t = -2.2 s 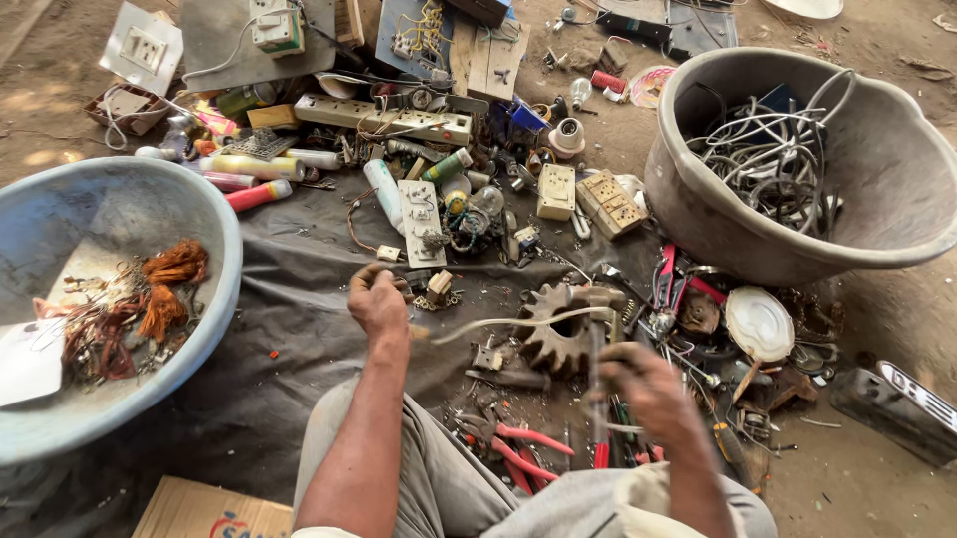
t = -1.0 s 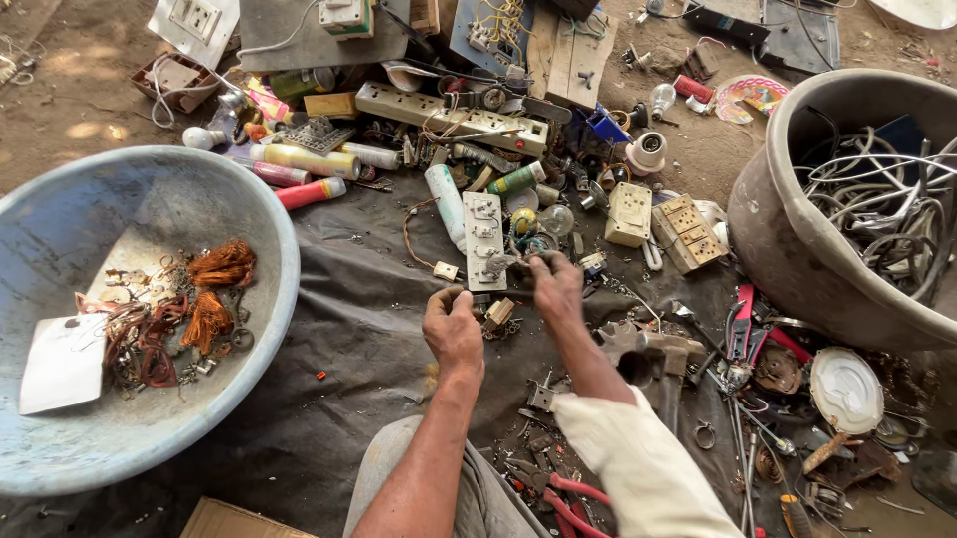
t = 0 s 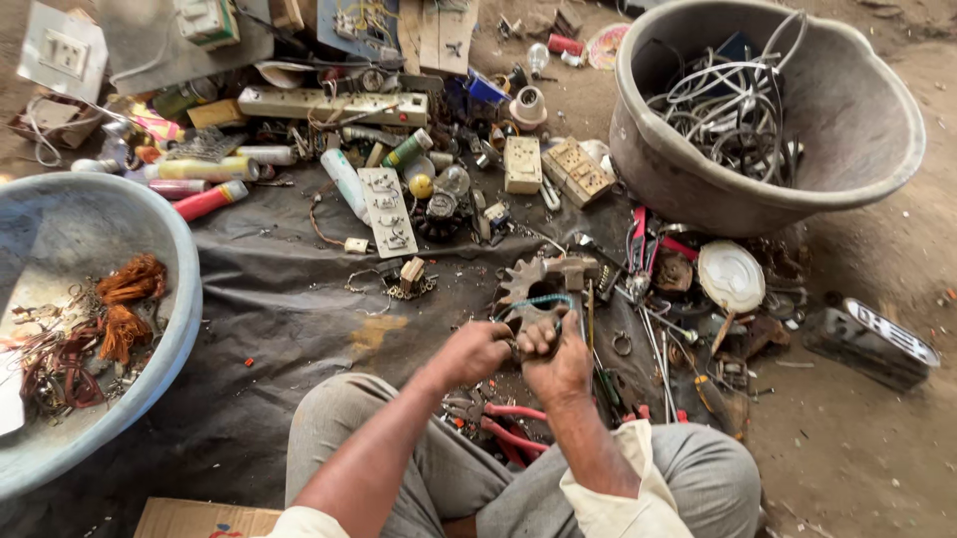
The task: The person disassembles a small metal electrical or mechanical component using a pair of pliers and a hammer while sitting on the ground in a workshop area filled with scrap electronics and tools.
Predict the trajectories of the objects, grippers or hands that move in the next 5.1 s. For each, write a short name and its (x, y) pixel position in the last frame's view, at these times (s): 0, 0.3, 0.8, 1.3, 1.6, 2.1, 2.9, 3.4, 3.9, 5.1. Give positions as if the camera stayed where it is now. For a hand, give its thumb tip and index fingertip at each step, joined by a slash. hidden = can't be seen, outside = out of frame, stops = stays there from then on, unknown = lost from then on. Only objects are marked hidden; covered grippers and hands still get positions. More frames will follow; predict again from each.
small metal electrical component: (523, 342) (529, 331) (541, 335) (533, 336) (529, 337) (523, 338) (543, 354) (561, 320) (544, 319) (579, 329)
short teal wire: (543, 299) (546, 291) (540, 289) (498, 325) hidden hidden hidden (465, 398) (465, 398) (423, 370)
left hand: (508, 345)/(511, 342) (506, 305)/(519, 343) (507, 297)/(487, 333) (491, 294)/(472, 330) (459, 264)/(464, 305) (516, 293)/(529, 316) (527, 336)/(544, 351) (485, 298)/(487, 302) (472, 298)/(464, 322) (463, 406)/(454, 394)
right hand: (577, 308)/(560, 309) (568, 313)/(551, 314) (560, 313)/(549, 323) (562, 356)/(553, 366) (583, 362)/(575, 371) (525, 342)/(514, 347) (567, 335)/(561, 329) (563, 332)/(561, 322) (552, 336)/(556, 316) (564, 326)/(580, 312)

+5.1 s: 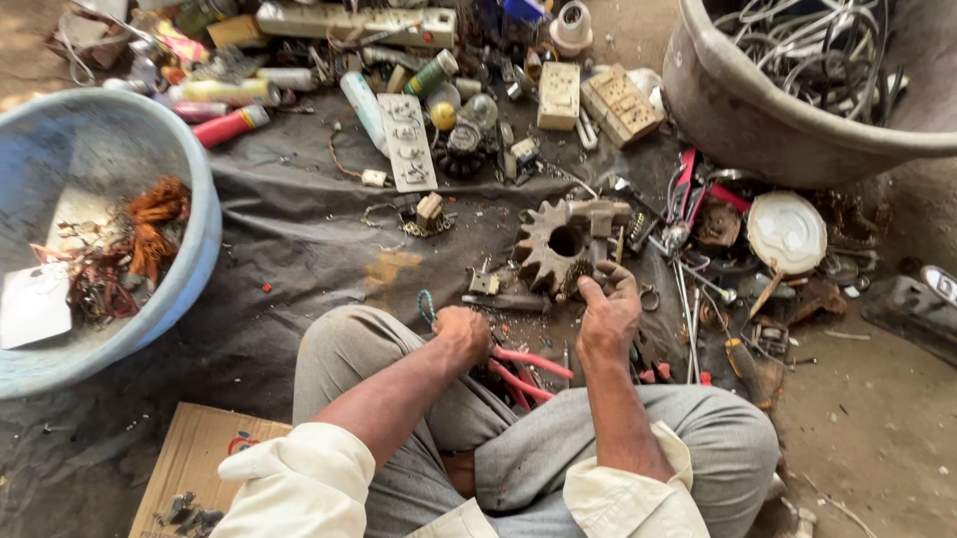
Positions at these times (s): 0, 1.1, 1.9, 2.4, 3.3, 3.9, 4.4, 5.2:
small metal electrical component: (598, 281) (591, 283) (568, 290) (534, 303) (528, 306) (530, 303) (528, 313) (525, 260)
short teal wire: (426, 306) (410, 313) (411, 268) (360, 238) hidden hidden hidden hidden
left hand: (478, 351)/(470, 339) (481, 332)/(481, 323) (454, 313)/(454, 319) (358, 282)/(363, 279) (456, 240)/(455, 243) (457, 236)/(453, 247) (481, 228)/(491, 231) (518, 262)/(522, 259)
right hand: (582, 277)/(601, 263) (578, 285)/(592, 266) (572, 286)/(582, 268) (527, 303)/(525, 297) (524, 306)/(521, 298) (525, 304)/(520, 297) (526, 318)/(521, 313) (525, 267)/(526, 257)

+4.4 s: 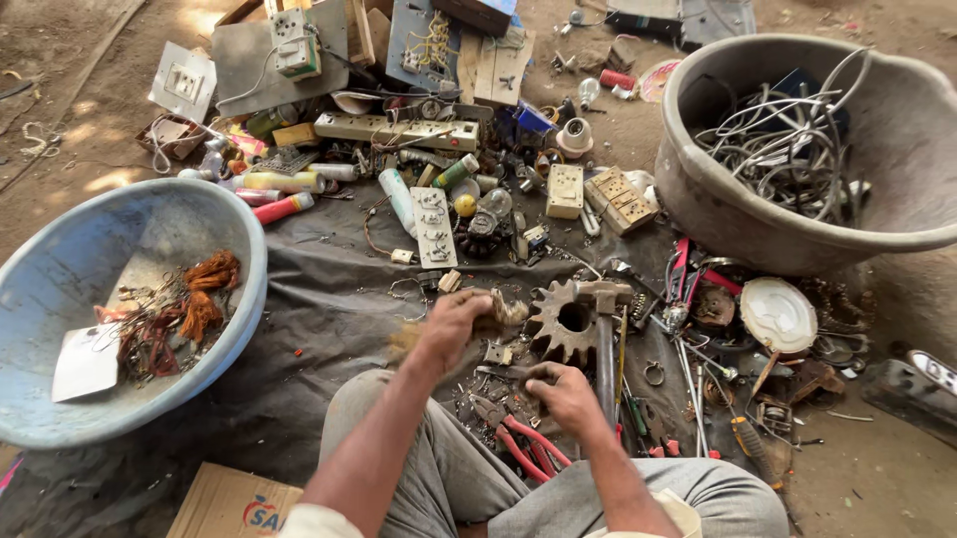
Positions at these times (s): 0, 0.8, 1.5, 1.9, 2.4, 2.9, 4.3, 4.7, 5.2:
red-handled pliers: (511, 432) (511, 432) (511, 432) (511, 432) (510, 421) (554, 365) (516, 364) stops
small metal electrical component: (532, 380) (529, 328) (526, 332) (515, 322) (507, 309) (498, 299) (496, 314) stops
left hand: (487, 298)/(497, 301) (522, 329)/(526, 327) (519, 330)/(523, 325) (510, 318)/(517, 311) (487, 298)/(505, 292) (490, 296)/(493, 286) (497, 303)/(496, 296) (488, 299)/(491, 295) (486, 291)/(491, 295)
right hand: (530, 385)/(525, 380) (529, 334)/(530, 325) (535, 329)/(525, 325) (520, 387)/(524, 382) (510, 424)/(526, 441) (554, 410)/(542, 365) (506, 395)/(511, 390) (509, 382)/(515, 392) (509, 380)/(513, 388)

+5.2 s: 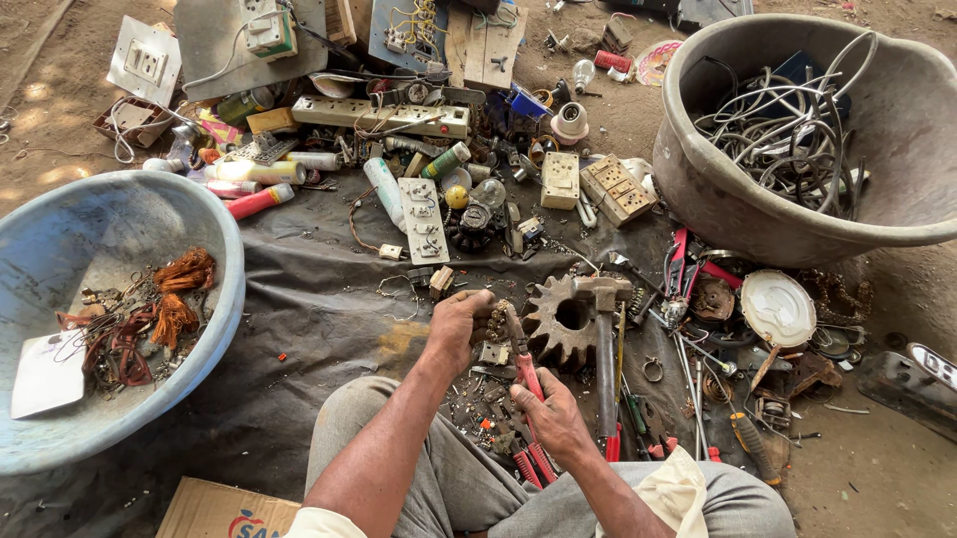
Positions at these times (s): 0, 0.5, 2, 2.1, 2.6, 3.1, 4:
small metal electrical component: (498, 317) (504, 304) (492, 297) (491, 297) (495, 303) stops
left hand: (487, 291)/(492, 296) (498, 296)/(508, 306) (490, 288)/(491, 292) (491, 290)/(492, 294) (499, 294)/(498, 302) (495, 294)/(501, 308) (503, 294)/(503, 312)

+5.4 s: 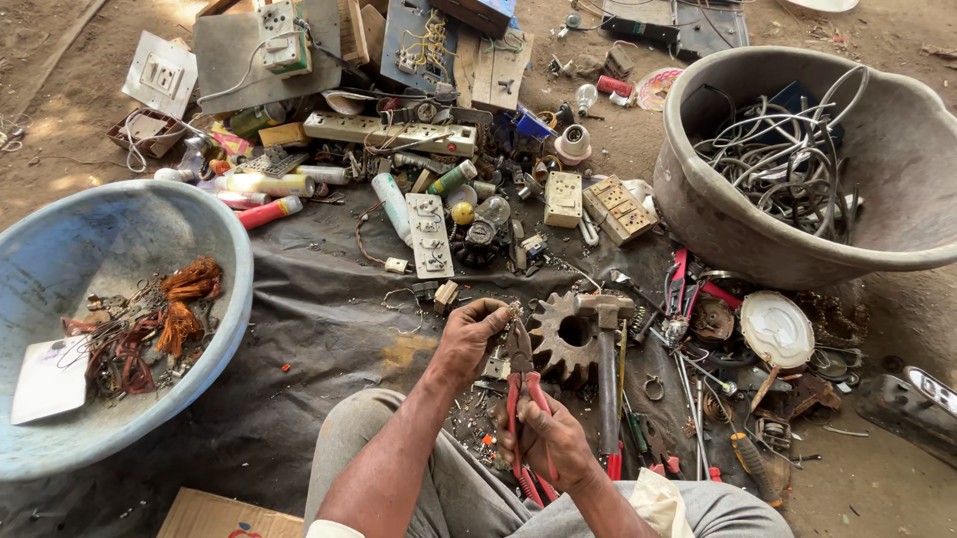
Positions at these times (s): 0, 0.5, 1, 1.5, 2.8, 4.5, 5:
red-handled pliers: (523, 383) (529, 384) (504, 459) stops
small metal electrical component: (513, 311) (505, 304) (533, 337) (542, 359) (546, 366) hidden (451, 318)
left hand: (505, 308)/(513, 309) (497, 299)/(502, 298) (526, 327)/(534, 330) (541, 350)/(543, 353) (543, 374)/(546, 354) (364, 383)/(358, 381) (473, 325)/(471, 335)
right hand: (529, 402)/(520, 413) (511, 407)/(522, 402) (548, 364)/(537, 365) (555, 360)/(546, 356) (556, 368)/(564, 350) (456, 385)/(466, 371) (538, 392)/(547, 373)

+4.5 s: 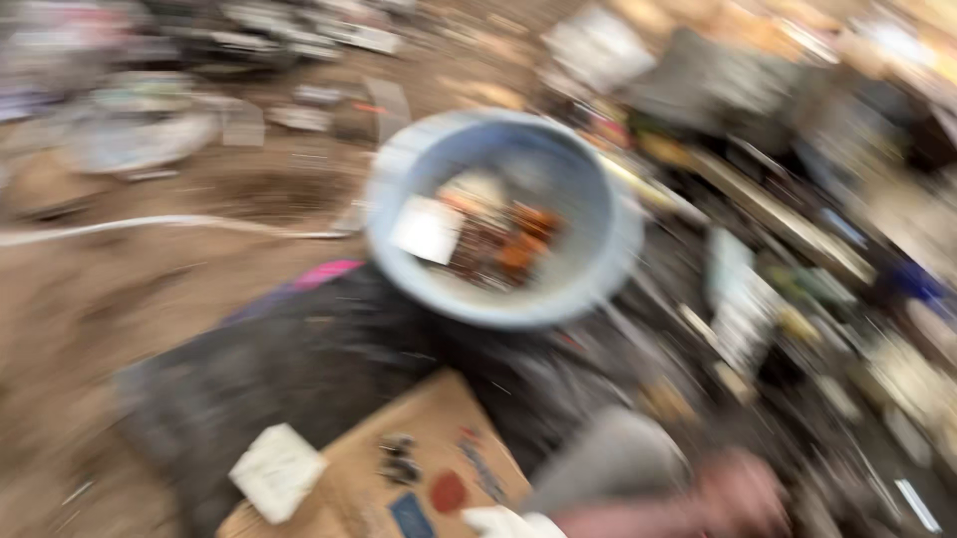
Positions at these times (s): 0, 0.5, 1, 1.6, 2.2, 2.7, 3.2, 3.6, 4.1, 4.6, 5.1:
small metal electrical component: hidden (768, 424) (795, 533) outside outside outside outside outside outside outside outside
left hand: (634, 403)/(627, 396) (788, 449)/(773, 453) (794, 509)/(821, 519) outside outside outside outside outside outside outside (823, 535)/outside
right hand: (757, 494)/(759, 484) outside outside outside outside outside outside outside outside outside outside

